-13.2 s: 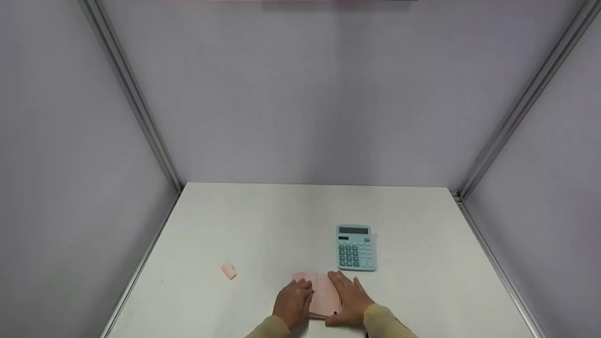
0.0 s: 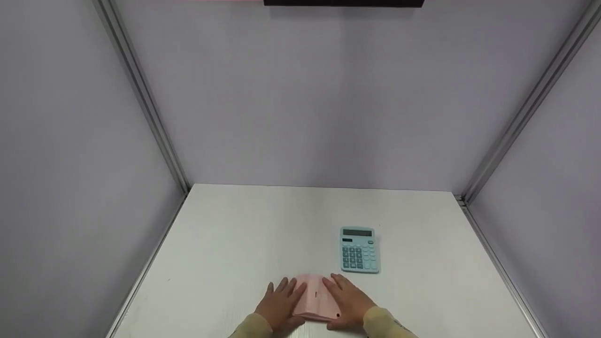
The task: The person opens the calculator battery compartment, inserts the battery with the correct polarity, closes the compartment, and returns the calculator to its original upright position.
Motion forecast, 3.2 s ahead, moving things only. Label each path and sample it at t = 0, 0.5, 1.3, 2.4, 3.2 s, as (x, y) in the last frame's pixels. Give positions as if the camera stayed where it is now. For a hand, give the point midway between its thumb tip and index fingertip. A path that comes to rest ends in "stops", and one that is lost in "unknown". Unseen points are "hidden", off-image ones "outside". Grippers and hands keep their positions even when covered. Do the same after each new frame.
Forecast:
pink calculator: (317, 298) (316, 292) (314, 278) (308, 282) (309, 287)
left hand: (305, 302) (299, 291) (300, 274) (307, 286) (307, 292)
right hand: (321, 302) (321, 294) (323, 276) (317, 279) (318, 296)

